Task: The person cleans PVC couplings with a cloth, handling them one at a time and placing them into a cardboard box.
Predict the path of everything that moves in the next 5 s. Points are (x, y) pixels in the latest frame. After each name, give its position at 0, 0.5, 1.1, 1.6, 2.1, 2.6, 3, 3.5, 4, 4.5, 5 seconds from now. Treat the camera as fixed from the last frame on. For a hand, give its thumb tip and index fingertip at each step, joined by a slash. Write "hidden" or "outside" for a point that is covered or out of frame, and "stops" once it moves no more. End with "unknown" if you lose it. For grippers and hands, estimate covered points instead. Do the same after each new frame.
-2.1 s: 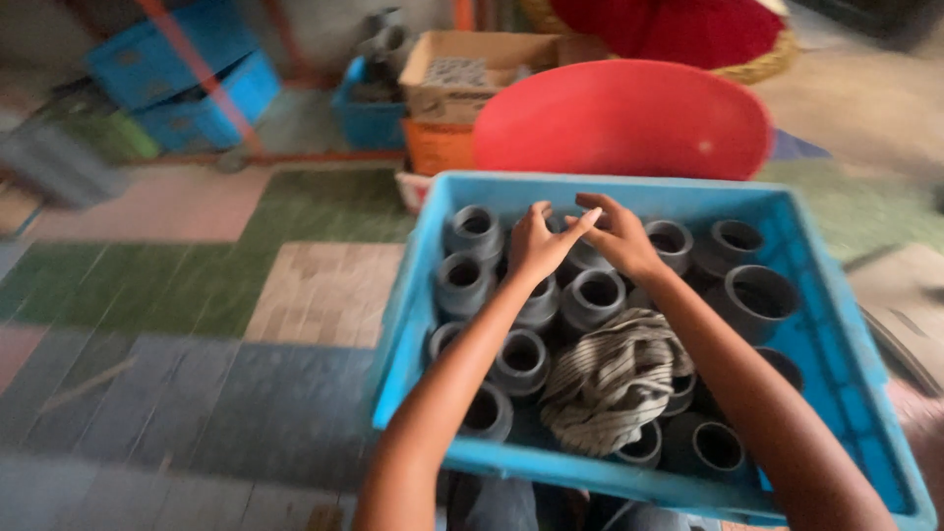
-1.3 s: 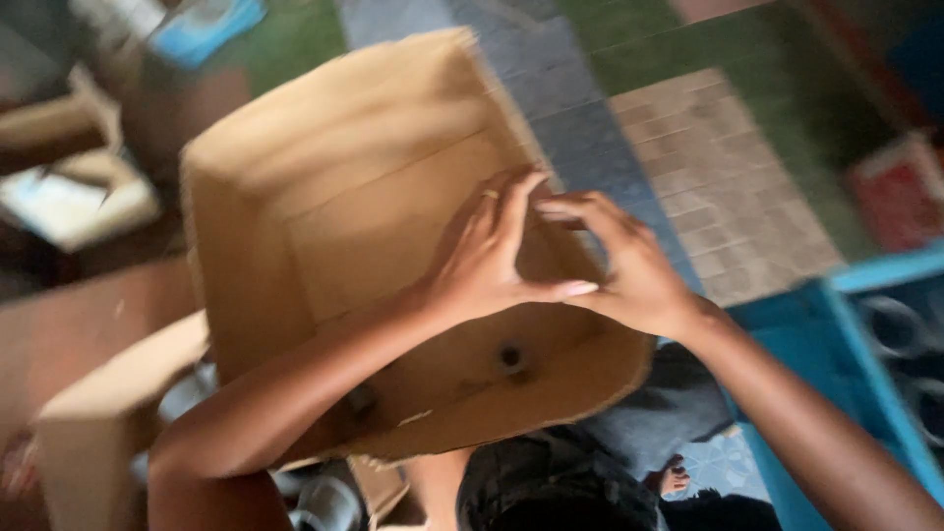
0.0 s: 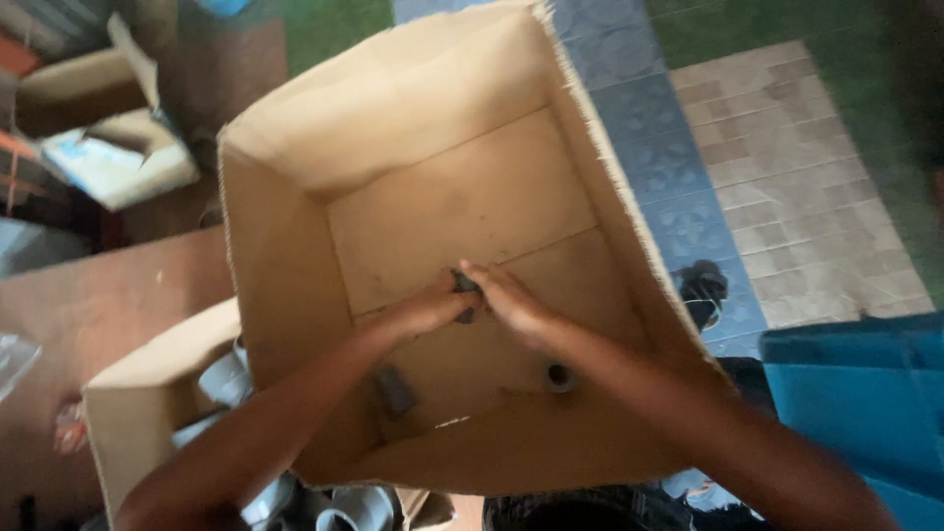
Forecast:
small grey PVC coupling: (465, 292) (500, 234) outside outside outside outside outside outside outside outside outside
left hand: (485, 291)/(471, 282) (518, 285)/(508, 214) outside outside outside outside outside outside outside outside outside
right hand: (454, 254)/(472, 261) (522, 230)/(511, 206) outside outside outside outside outside outside outside outside outside

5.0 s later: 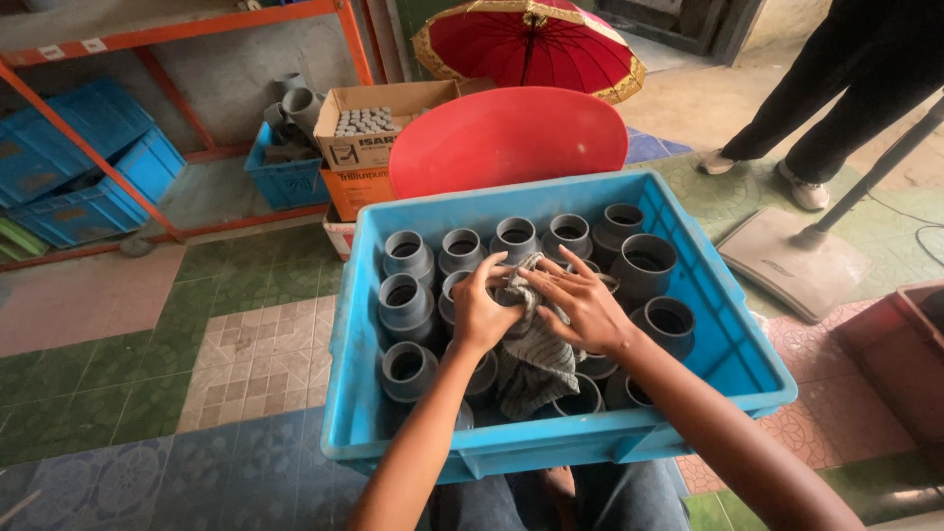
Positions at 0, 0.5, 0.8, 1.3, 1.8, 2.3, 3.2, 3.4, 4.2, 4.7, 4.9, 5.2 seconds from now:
striped cloth: (535, 347) (533, 329) (533, 321) (538, 341) (535, 335) (538, 343) (542, 334) (541, 332) (523, 333) (546, 331) (542, 334) (537, 336)
small grey PVC coupling: (507, 288) (507, 265) (503, 259) (520, 281) (512, 267) (517, 280) (526, 272) (523, 268) (501, 264) (525, 272) (514, 284) (507, 287)
left hand: (523, 300)/(511, 255) (518, 278)/(500, 246) (519, 272)/(494, 239) (547, 303)/(523, 260) (535, 283)/(505, 249) (544, 302)/(524, 260) (546, 286)/(528, 252) (542, 275)/(525, 250) (515, 265)/(500, 243) (555, 288)/(522, 247) (546, 283)/(512, 245) (541, 291)/(503, 235)
right hand: (538, 313)/(522, 275) (555, 305)/(539, 262) (547, 315)/(535, 260) (534, 316)/(534, 252) (535, 323)/(535, 257) (530, 310)/(532, 258) (532, 304)/(534, 265) (531, 299)/(539, 262) (524, 310)/(524, 266) (579, 265)/(571, 254) (545, 299)/(535, 287) (541, 304)/(532, 300)

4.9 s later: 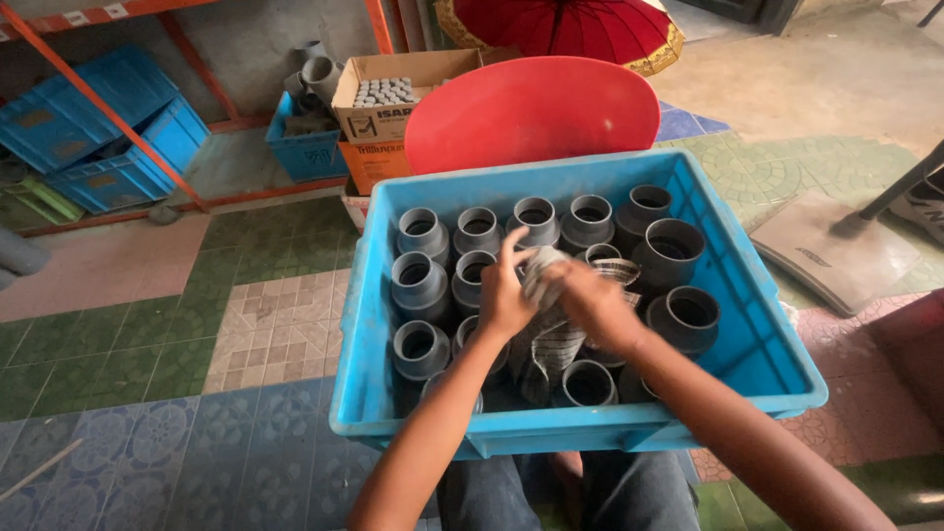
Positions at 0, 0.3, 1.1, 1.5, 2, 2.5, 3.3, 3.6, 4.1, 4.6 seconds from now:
striped cloth: (553, 324) (549, 326) (538, 318) (547, 321) (545, 317) (549, 325) (552, 317) (550, 316) (554, 347) (554, 347)
small grey PVC coupling: (527, 271) (520, 275) (516, 242) (524, 254) (525, 255) (534, 255) (532, 252) (536, 261) (510, 235) (533, 181)
left hand: (561, 272)/(527, 231) (555, 280)/(517, 220) (536, 254)/(511, 224) (554, 265)/(530, 237) (549, 267)/(535, 237) (560, 267)/(534, 233) (547, 261)/(520, 239) (565, 263)/(543, 245) (531, 237)/(503, 214) (525, 154)/(525, 169)
right hand: (559, 288)/(548, 276) (554, 293)/(544, 289) (543, 304)/(545, 248) (549, 281)/(547, 274) (540, 304)/(544, 249) (542, 286)/(555, 284) (544, 292)/(551, 275) (542, 292)/(545, 269) (559, 237)/(543, 238) (556, 139)/(546, 160)

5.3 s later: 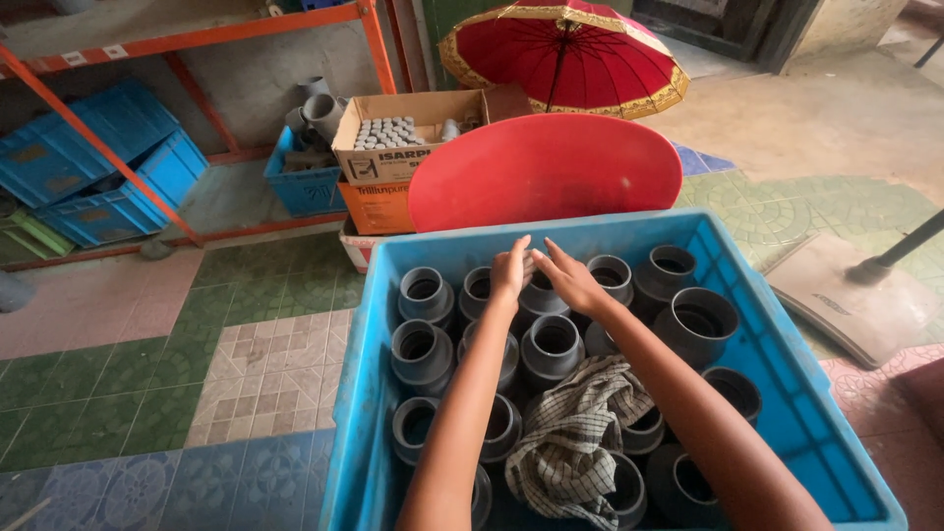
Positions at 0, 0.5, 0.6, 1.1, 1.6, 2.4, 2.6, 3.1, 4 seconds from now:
left hand: (529, 239)/(535, 253) (555, 252)/(530, 257) (533, 274)/(494, 267) outside outside outside outside outside outside
right hand: (530, 252)/(540, 239) (544, 263)/(546, 232) (524, 277)/(523, 230) outside outside outside outside outside outside

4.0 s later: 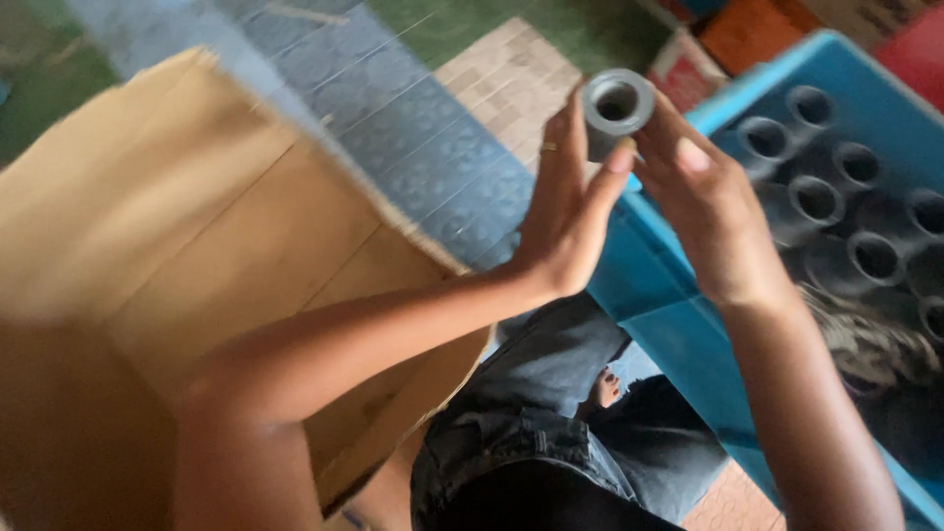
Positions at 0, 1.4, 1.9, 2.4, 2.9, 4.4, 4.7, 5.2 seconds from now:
striped cloth: (867, 342) (796, 328) (880, 302) (876, 308) (884, 312) (852, 297) (857, 294) (822, 304)
small grey PVC coupling: (617, 112) (904, 219) (871, 227) (864, 219) (878, 219) (931, 215) (915, 201) (916, 232)
left hand: (623, 151)/(592, 79) (939, 247)/(932, 203) (898, 246)/(928, 219) (874, 222)/(905, 206) (894, 232)/(904, 224) outside (943, 226)/outside outside
right hand: (680, 154)/(626, 85) (935, 329)/(943, 327) outside (886, 266)/outside (917, 264)/outside outside (940, 243)/outside (914, 249)/(902, 245)

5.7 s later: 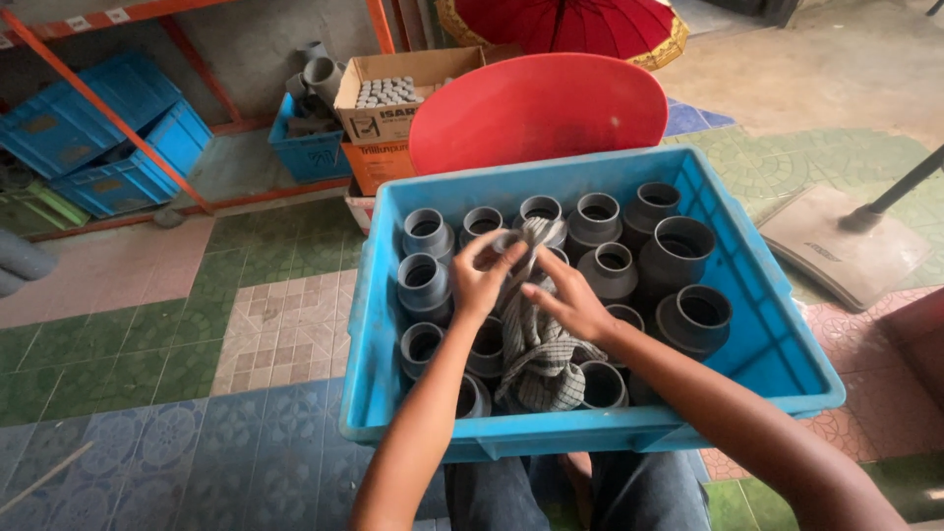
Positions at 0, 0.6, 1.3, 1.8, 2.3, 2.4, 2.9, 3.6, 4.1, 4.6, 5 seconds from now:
small grey PVC coupling: (507, 249) (526, 247) (531, 254) (508, 248) (493, 239) (496, 242) (496, 244) (504, 243) (523, 246) (516, 247) (525, 253)
left hand: (528, 247)/(510, 233) (549, 255)/(530, 233) (544, 265)/(528, 229) (537, 259)/(517, 229) (521, 240)/(490, 224) (521, 245)/(498, 224) (518, 238)/(495, 223) (527, 248)/(505, 225) (539, 255)/(519, 232) (539, 257)/(517, 230) (541, 261)/(528, 233)
right hand: (520, 286)/(518, 241) (540, 269)/(550, 253) (533, 287)/(535, 270) (515, 296)/(529, 235) (512, 321)/(519, 251) (513, 313)/(519, 249) (513, 302)/(517, 258) (527, 294)/(523, 260) (540, 259)/(555, 267) (526, 276)/(528, 237) (531, 289)/(533, 269)

